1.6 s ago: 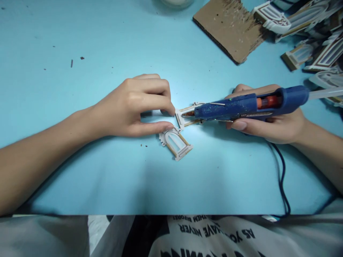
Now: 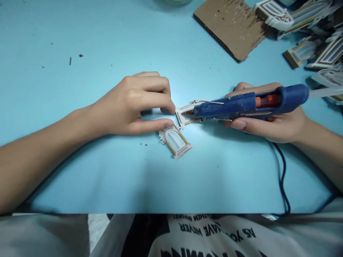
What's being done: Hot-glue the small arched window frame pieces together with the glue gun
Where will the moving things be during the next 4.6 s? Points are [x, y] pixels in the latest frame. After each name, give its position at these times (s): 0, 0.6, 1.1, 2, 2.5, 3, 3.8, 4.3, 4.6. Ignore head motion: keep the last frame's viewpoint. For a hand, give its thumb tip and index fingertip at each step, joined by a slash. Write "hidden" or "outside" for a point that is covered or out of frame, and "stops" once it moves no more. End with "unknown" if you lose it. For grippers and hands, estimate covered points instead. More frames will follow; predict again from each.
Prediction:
right hand: [226, 125]/[235, 123] [222, 126]/[230, 123] [222, 126]/[227, 122] [223, 125]/[233, 123] [225, 124]/[235, 123] [227, 125]/[234, 123] [226, 125]/[233, 123] [227, 125]/[231, 122] [227, 125]/[230, 121]

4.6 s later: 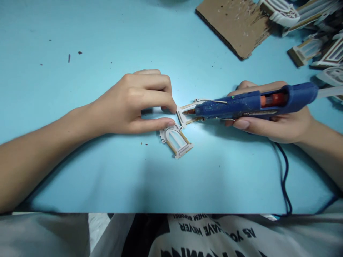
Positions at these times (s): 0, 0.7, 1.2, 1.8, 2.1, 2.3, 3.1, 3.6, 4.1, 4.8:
blue hot glue gun: [254, 103] [254, 102] [255, 102] [254, 102] [254, 103] [253, 103] [252, 103] [251, 103] [258, 97] [270, 85]
left hand: [173, 120]/[173, 117] [171, 125]/[175, 116] [171, 127]/[172, 115] [172, 125]/[173, 114] [173, 123]/[173, 118] [173, 124]/[173, 117] [174, 123]/[173, 118] [172, 127]/[173, 117] [171, 128]/[171, 119] [166, 129]/[167, 123]
right hand: [229, 125]/[232, 121] [226, 125]/[233, 123] [227, 125]/[234, 123] [224, 125]/[234, 123] [224, 125]/[235, 123] [225, 124]/[235, 122] [223, 125]/[231, 122] [217, 128]/[222, 116] unknown

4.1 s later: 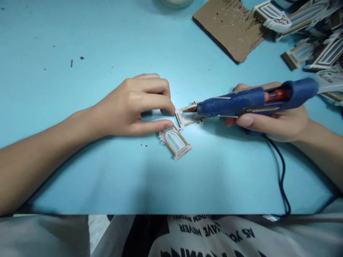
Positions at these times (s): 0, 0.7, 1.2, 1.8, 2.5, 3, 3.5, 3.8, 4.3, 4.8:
blue hot glue gun: [257, 96] [268, 85] [277, 84] [248, 93] [214, 101] [226, 109] stops
white arched window frame piece: [189, 116] [188, 118] [188, 118] [189, 117] [183, 120] [178, 116] hidden hidden hidden hidden
white arched window frame piece: [175, 142] [175, 142] [175, 142] [163, 129] [155, 133] [163, 102] [130, 81] hidden hidden hidden
left hand: [172, 128]/[171, 120] [166, 129]/[167, 124] [166, 128]/[168, 121] [154, 109]/[167, 118] [158, 147]/[163, 134] [173, 114]/[167, 101] [144, 90]/[144, 68] [145, 90]/[146, 72] [149, 89]/[151, 75] [153, 133]/[172, 135]

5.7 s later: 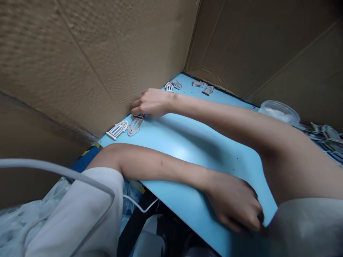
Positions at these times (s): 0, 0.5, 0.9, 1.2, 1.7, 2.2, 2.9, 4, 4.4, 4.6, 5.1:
white arched window frame piece: [138, 114] hidden hidden hidden [262, 194] [246, 185] stops
white arched window frame piece: [135, 126] [134, 129] [146, 125] [175, 120] [271, 165] [268, 175] [274, 185] stops
small translucent plastic pane: hidden hidden hidden hidden hidden hidden [280, 100] [295, 181] [283, 177] [290, 180] [290, 189]
left hand: [248, 233]/[256, 237] [260, 230]/[247, 221] [257, 224]/[228, 205] [255, 219]/[225, 199] [268, 207]/[256, 202] [255, 187]/[245, 186] [284, 112]/[277, 100] [305, 187]/[278, 181] [280, 179]/[272, 179] [291, 189]/[279, 187] [280, 191]/[280, 194]
right hand: [143, 111]/[137, 114] [141, 122]/[137, 122] [151, 131]/[150, 121] [177, 125]/[184, 122] [266, 162]/[257, 164] [280, 191]/[269, 195] [268, 204]/[253, 195] [294, 186]/[281, 172] [285, 183]/[279, 168] [291, 186]/[279, 172] [286, 198]/[276, 182]

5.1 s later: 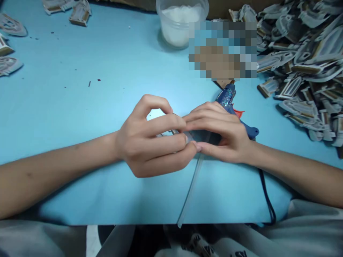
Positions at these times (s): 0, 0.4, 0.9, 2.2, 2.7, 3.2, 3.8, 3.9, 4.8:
small translucent plastic pane: [190, 137] [195, 130] [190, 134] hidden hidden hidden hidden hidden hidden
small translucent plastic pane: hidden hidden hidden hidden [180, 16] [170, 77] [178, 129] [170, 144] [162, 148]
left hand: [185, 143]/[181, 149] [184, 132]/[185, 134] [187, 130]/[184, 129] [174, 99]/[175, 96] [168, 94]/[169, 91] [163, 81]/[155, 62] [178, 107]/[178, 89] [177, 113]/[182, 97] [169, 115]/[180, 102]
right hand: [187, 150]/[178, 136] [196, 133]/[189, 133] [194, 134]/[185, 131] [189, 108]/[194, 98] [181, 18]/[180, 16] [153, 46]/[172, 53] [171, 120]/[181, 124] [169, 141]/[171, 150] [164, 147]/[162, 149]

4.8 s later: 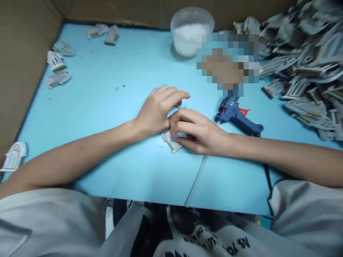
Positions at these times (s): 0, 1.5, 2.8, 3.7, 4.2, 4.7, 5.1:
white arched window frame piece: [172, 141] [165, 138] [168, 138] stops
white arched window frame piece: [97, 31] [109, 48] [162, 102] [162, 102] [162, 102] [162, 102] [161, 113]
white arched window frame piece: [111, 35] [129, 58] [176, 102] [183, 93] [184, 94] [188, 93] hidden
white arched window frame piece: [64, 49] [64, 49] [136, 64] [184, 67] stops
white arched window frame piece: [56, 61] [56, 61] [56, 61] [56, 61] [59, 68] [152, 82] [157, 77]
left hand: [180, 112]/[189, 102] [132, 58]/[136, 60] [134, 71]/[138, 71] [132, 64]/[139, 61] [78, 54]/[62, 53] [148, 80]/[150, 71] [149, 109]/[166, 101]
right hand: [175, 138]/[173, 139] [167, 140]/[162, 140] [170, 137]/[166, 139] [165, 132]/[164, 113] [164, 135]/[160, 116] [165, 134]/[161, 115] [177, 113]/[174, 95]

